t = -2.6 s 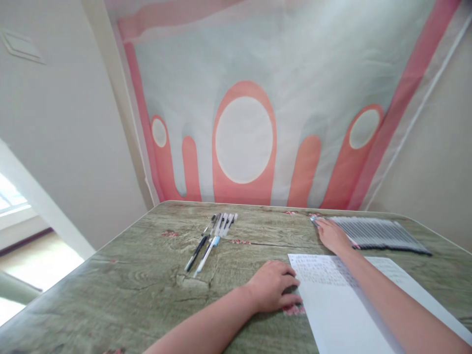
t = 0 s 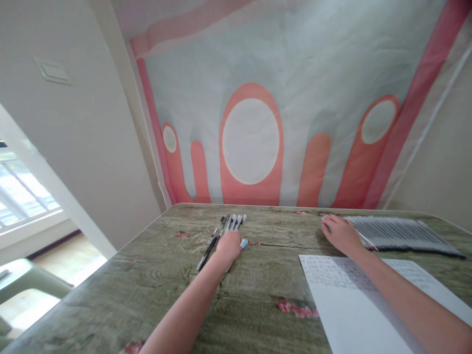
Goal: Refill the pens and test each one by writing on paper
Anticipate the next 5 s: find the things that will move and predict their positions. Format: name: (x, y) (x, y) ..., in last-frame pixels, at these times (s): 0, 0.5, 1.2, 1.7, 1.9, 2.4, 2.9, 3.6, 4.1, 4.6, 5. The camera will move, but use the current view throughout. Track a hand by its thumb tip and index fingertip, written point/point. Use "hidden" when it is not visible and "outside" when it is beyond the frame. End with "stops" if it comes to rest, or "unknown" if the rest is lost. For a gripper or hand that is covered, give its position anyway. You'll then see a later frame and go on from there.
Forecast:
white pen barrel: hidden (253, 259) (258, 253) (260, 250) (260, 250) (257, 248) (256, 248) (265, 238) (266, 237) (271, 232) (254, 232)
light blue pen cap: hidden (262, 242) (269, 246) (270, 249) stops
thin ink refill: hidden hidden hidden hidden hidden (260, 233) (284, 227) (284, 228) (285, 228) (280, 224) hidden
right hand: (326, 225)/(322, 224) (280, 242)/(273, 237) (273, 248)/(267, 245) (271, 249)/(269, 247) (271, 247)/(268, 246) (273, 241)/(272, 242) (289, 222)/(286, 225) (294, 222)/(293, 225) (295, 222)/(294, 226) (282, 228)/(277, 228) (269, 234)/(267, 237)

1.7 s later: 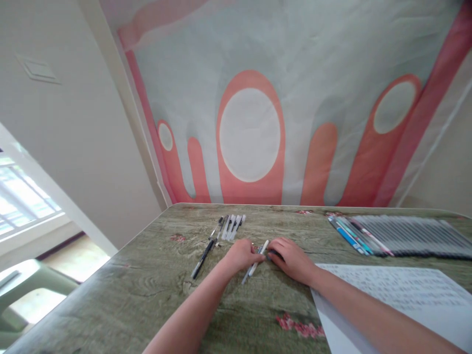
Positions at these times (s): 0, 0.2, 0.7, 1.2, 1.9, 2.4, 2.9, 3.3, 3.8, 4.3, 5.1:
white pen barrel: (258, 258) (258, 258) (255, 256) (254, 256) (264, 243) (265, 242) (270, 238) (252, 236) (258, 241) (274, 240) (278, 243)
thin ink refill: hidden hidden (259, 237) (285, 231) (285, 232) (287, 231) (281, 228) hidden hidden hidden hidden
left hand: (262, 259)/(254, 261) (260, 260)/(254, 264) (262, 246)/(257, 250) (265, 244)/(259, 240) (264, 246)/(263, 247) (265, 246)/(264, 247) (270, 241)/(268, 243) (252, 227)/(252, 230) (262, 233)/(265, 236) (276, 243)/(278, 244) (279, 248)/(281, 245)
right hand: (271, 256)/(268, 253) (271, 254)/(268, 252) (273, 247)/(272, 247) (291, 226)/(287, 228) (297, 226)/(295, 229) (298, 225)/(297, 229) (283, 233)/(277, 232) (268, 238)/(267, 242) (277, 237)/(278, 237) (295, 232)/(291, 226) (293, 232)/(291, 228)

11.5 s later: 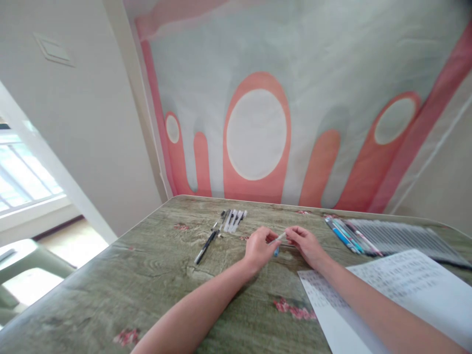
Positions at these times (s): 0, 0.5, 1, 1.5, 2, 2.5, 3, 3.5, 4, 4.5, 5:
white pen barrel: (278, 239) (280, 236) (277, 233) (276, 233) (276, 230) (280, 226) (281, 225) (280, 230) stops
left hand: (278, 242)/(276, 240) (280, 242)/(278, 243) (276, 238)/(277, 240) (274, 238)/(273, 236) (272, 239)/(268, 227) (271, 233)/(267, 226) (268, 230)/(269, 229) (270, 234)/(272, 233) (268, 232)/(272, 234) (268, 235)/(269, 233) (272, 235)/(274, 235)
right hand: (288, 233)/(286, 234) (289, 232)/(287, 232) (292, 228)/(286, 226) (291, 228)/(287, 228) (292, 228)/(289, 226) (299, 224)/(297, 222) (300, 223)/(299, 222) (297, 225)/(297, 228) (298, 224)/(293, 220) (297, 225)/(293, 221) (300, 221)/(298, 220)

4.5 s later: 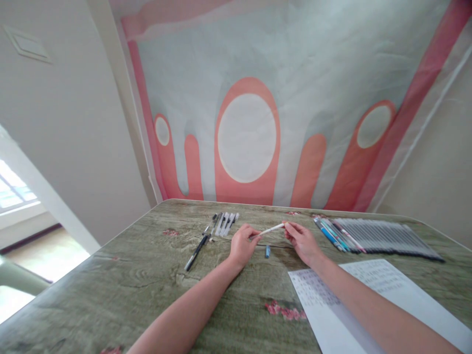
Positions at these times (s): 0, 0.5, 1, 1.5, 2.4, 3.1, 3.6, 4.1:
right hand: (288, 227)/(284, 223) (291, 223)/(289, 222) (294, 224)/(293, 220) (293, 222)/(290, 222) (316, 211)/(315, 212) (314, 210)/(312, 210) (315, 208)/(312, 208) (319, 208)/(316, 208)

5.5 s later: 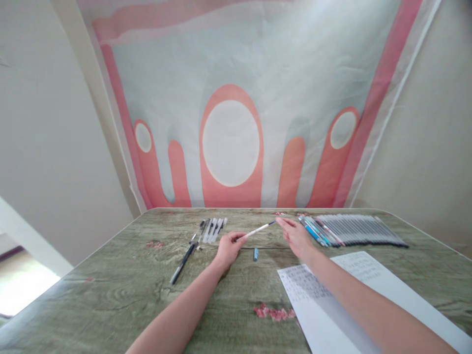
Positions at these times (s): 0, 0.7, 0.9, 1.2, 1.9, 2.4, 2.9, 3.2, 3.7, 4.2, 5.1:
white pen barrel: (254, 232) (255, 237) (255, 237) (256, 238) (257, 238) (257, 238) (259, 240) (260, 240) (262, 240) (263, 240) (347, 247)
left hand: (246, 239)/(247, 237) (254, 244)/(257, 239) (252, 243)/(255, 239) (252, 244)/(256, 240) (252, 244)/(256, 239) (252, 244)/(257, 239) (252, 247)/(259, 242) (253, 247)/(259, 240) (254, 248)/(261, 243) (253, 248)/(260, 243) (308, 325)/(311, 310)
right hand: (281, 220)/(279, 221) (277, 223)/(278, 224) (281, 227)/(281, 222) (276, 225)/(273, 218) (270, 230)/(264, 223) (270, 232)/(267, 231) (270, 234)/(270, 242) (271, 238)/(270, 238) (272, 241)/(271, 238) (273, 241)/(271, 241) (328, 254)/(328, 256)

